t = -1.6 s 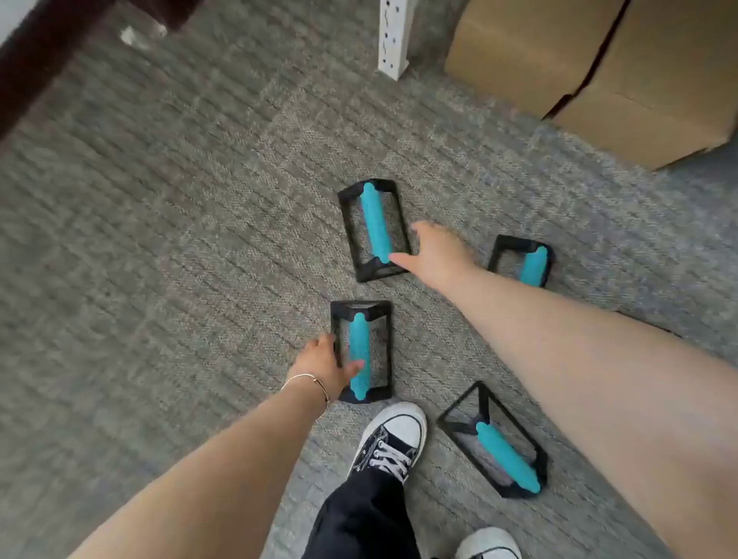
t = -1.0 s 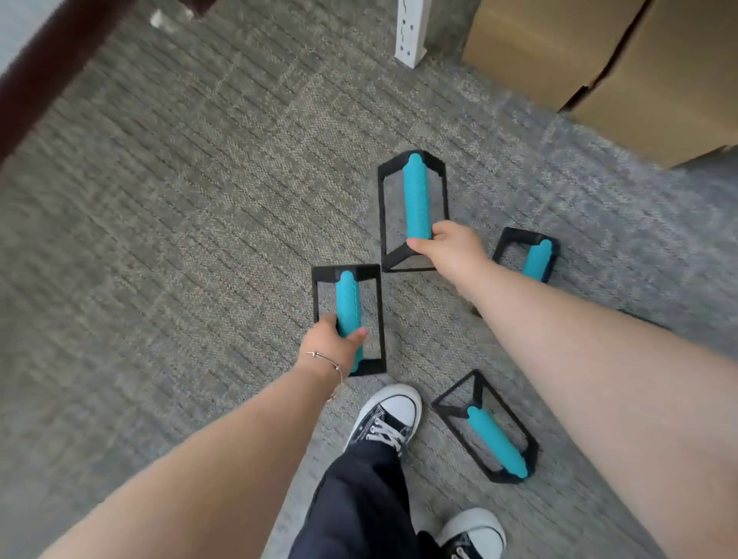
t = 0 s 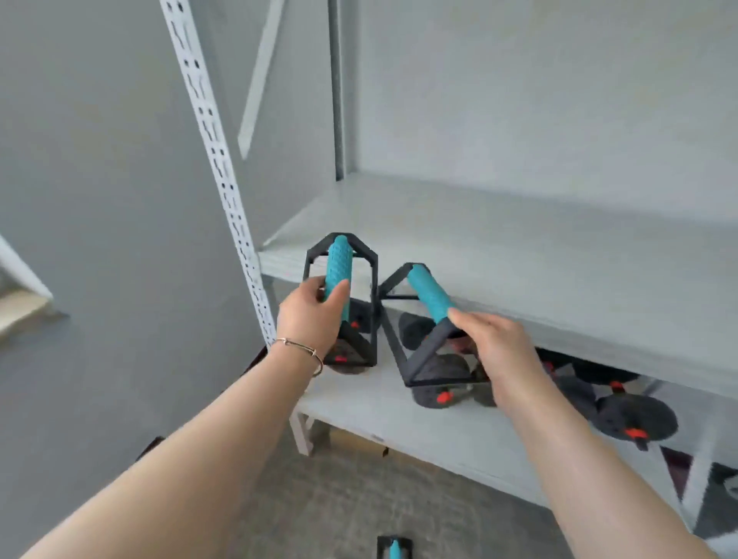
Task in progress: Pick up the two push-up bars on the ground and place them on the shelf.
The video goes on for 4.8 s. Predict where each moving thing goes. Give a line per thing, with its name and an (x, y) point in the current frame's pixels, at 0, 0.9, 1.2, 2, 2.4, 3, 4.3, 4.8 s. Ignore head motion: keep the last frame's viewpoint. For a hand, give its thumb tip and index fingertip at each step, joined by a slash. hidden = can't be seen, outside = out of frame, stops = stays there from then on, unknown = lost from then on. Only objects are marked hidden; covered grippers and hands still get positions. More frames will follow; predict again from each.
black push-up bar with teal grip: (340, 294) (356, 206) (356, 210) stops
black push-up bar with teal grip: (429, 319) (412, 215) (416, 218) (424, 222) stops
black push-up bar with teal grip: (394, 550) (394, 550) (394, 550) (394, 550) (394, 550) (394, 550) (575, 427) (566, 253)
black push-up bar with teal grip: outside outside outside outside outside outside (711, 483) (690, 285)
left hand: (342, 273)/(337, 281) (361, 192)/(352, 206) (352, 193)/(347, 196) (464, 482)/(452, 437) outside/(418, 537) outside (588, 462)/(562, 438) (575, 275)/(557, 264)
right hand: (445, 309)/(441, 323) (415, 214)/(412, 225) (414, 215)/(422, 225) (535, 508)/(558, 477) outside outside (710, 508)/(737, 549) (692, 303)/(710, 327)

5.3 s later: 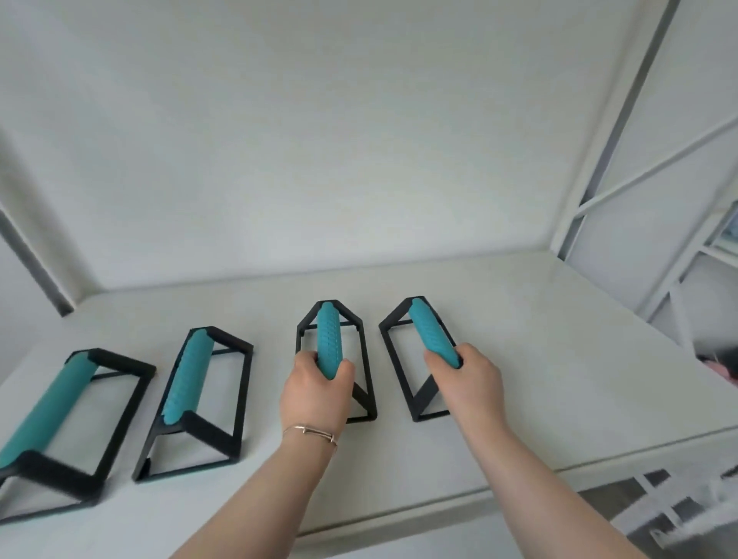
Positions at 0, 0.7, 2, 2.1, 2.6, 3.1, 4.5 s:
left hand: (341, 362)/(328, 363) (432, 487)/(392, 429) outside outside outside outside outside
right hand: (434, 354)/(451, 373) (500, 465)/(523, 408) outside outside outside outside outside

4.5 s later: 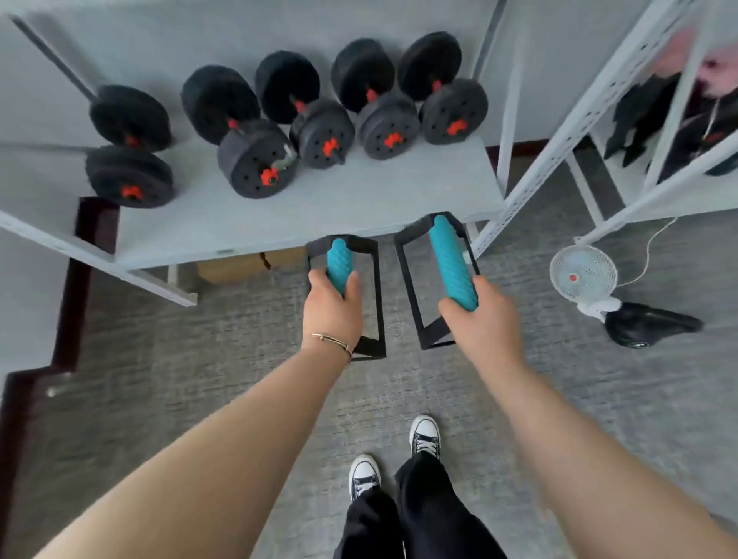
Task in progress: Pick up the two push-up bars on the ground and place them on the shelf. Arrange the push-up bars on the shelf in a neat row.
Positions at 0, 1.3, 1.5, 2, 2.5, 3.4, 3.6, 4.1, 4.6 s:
black push-up bar with teal grip: (344, 294) outside outside outside outside stops
black push-up bar with teal grip: (442, 277) outside outside outside outside stops
left hand: (354, 273)/(338, 279) outside outside outside outside outside outside outside outside
right hand: (445, 302)/(459, 305) outside outside outside outside outside outside outside outside

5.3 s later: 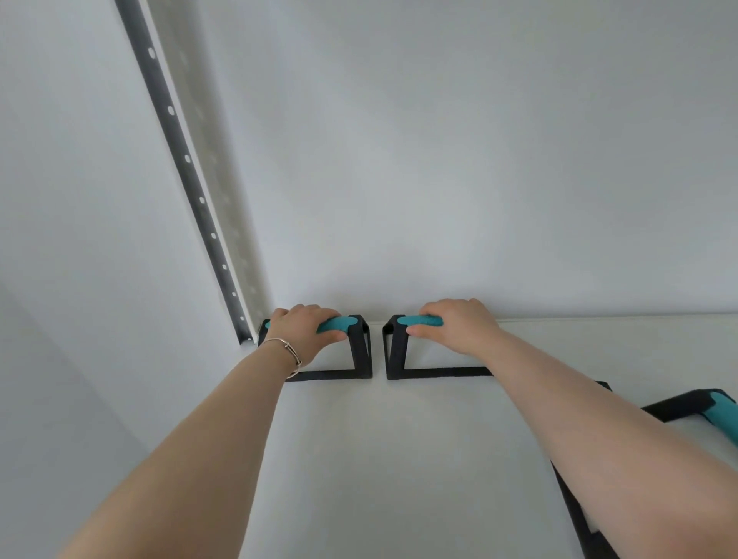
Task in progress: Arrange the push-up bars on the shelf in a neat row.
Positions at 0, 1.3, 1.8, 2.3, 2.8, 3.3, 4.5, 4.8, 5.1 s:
black push-up bar with teal grip: (588, 490) (588, 490) (588, 490) (588, 490) (588, 490) (625, 472) (297, 453) (298, 447) (295, 445)
black push-up bar with teal grip: (709, 417) (709, 417) (709, 417) (709, 417) (709, 417) (729, 477) (464, 432) (463, 431) (470, 427)
left hand: (344, 327)/(339, 317) (347, 322)/(342, 313) (347, 322)/(342, 313) (354, 324)/(336, 290) (550, 378)/(507, 320) (654, 449)/(598, 417) (292, 449)/(323, 403) (298, 438)/(323, 395) (349, 423)/(328, 401)
right hand: (408, 325)/(426, 327) (410, 318)/(428, 323) (409, 318)/(426, 322) (419, 326)/(437, 292) (615, 372)/(664, 324) (724, 447)/outside (459, 425)/(454, 390) (436, 415)/(450, 392) (429, 412)/(453, 401)

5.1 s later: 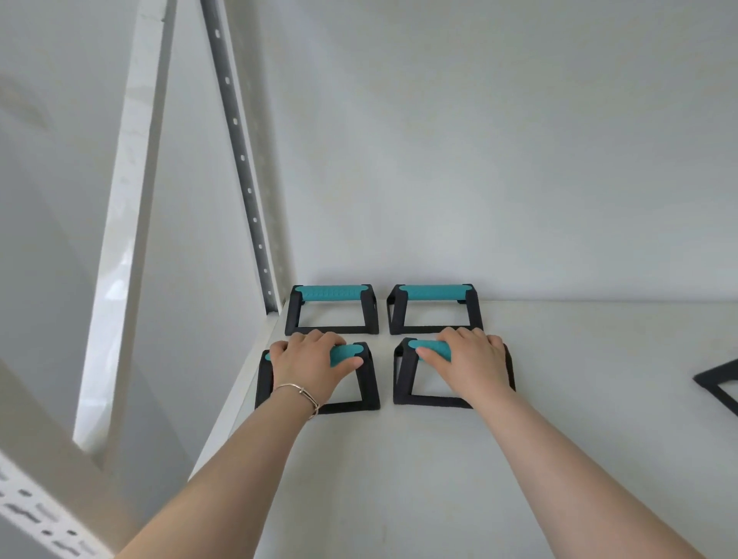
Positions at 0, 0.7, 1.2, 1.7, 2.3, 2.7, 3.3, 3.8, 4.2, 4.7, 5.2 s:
black push-up bar with teal grip: (317, 372) (322, 354) stops
black push-up bar with teal grip: (453, 368) (448, 356) stops
left hand: (360, 352)/(343, 342) (363, 336)/(348, 327) (361, 333)/(346, 325) (360, 333)/(345, 325) (361, 334)/(347, 325) (361, 334)/(347, 325) (354, 311)/(338, 295) (315, 297)/(314, 283) stops
right hand: (421, 347)/(440, 347) (417, 333)/(433, 330) (415, 331)/(430, 328) (415, 331)/(429, 329) (416, 332)/(430, 329) (416, 331)/(431, 330) (434, 313)/(448, 297) (424, 289)/(425, 284) stops

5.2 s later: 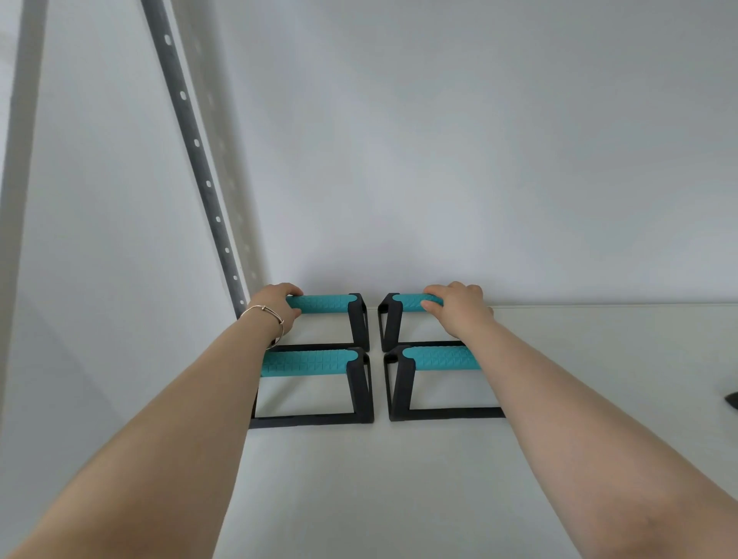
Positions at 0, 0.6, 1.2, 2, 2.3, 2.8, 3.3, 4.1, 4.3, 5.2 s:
black push-up bar with teal grip: outside outside outside outside outside (734, 432) (601, 424) (289, 476) (289, 473) (303, 453)
black push-up bar with teal grip: hidden hidden hidden outside outside outside outside (507, 489) (495, 496) (481, 470)
left hand: (296, 307)/(299, 293) (330, 335)/(325, 341) (338, 362)/(329, 345) (546, 379)/(519, 321) outside outside outside/(734, 413) (300, 510)/(329, 461) (299, 503)/(315, 452) (337, 467)/(326, 437)
right hand: (424, 297)/(425, 290) (414, 348)/(430, 345) (408, 361)/(426, 352) (603, 367)/(624, 320) outside outside outside (511, 500)/(479, 456) (464, 507)/(459, 463) (439, 458)/(455, 447)

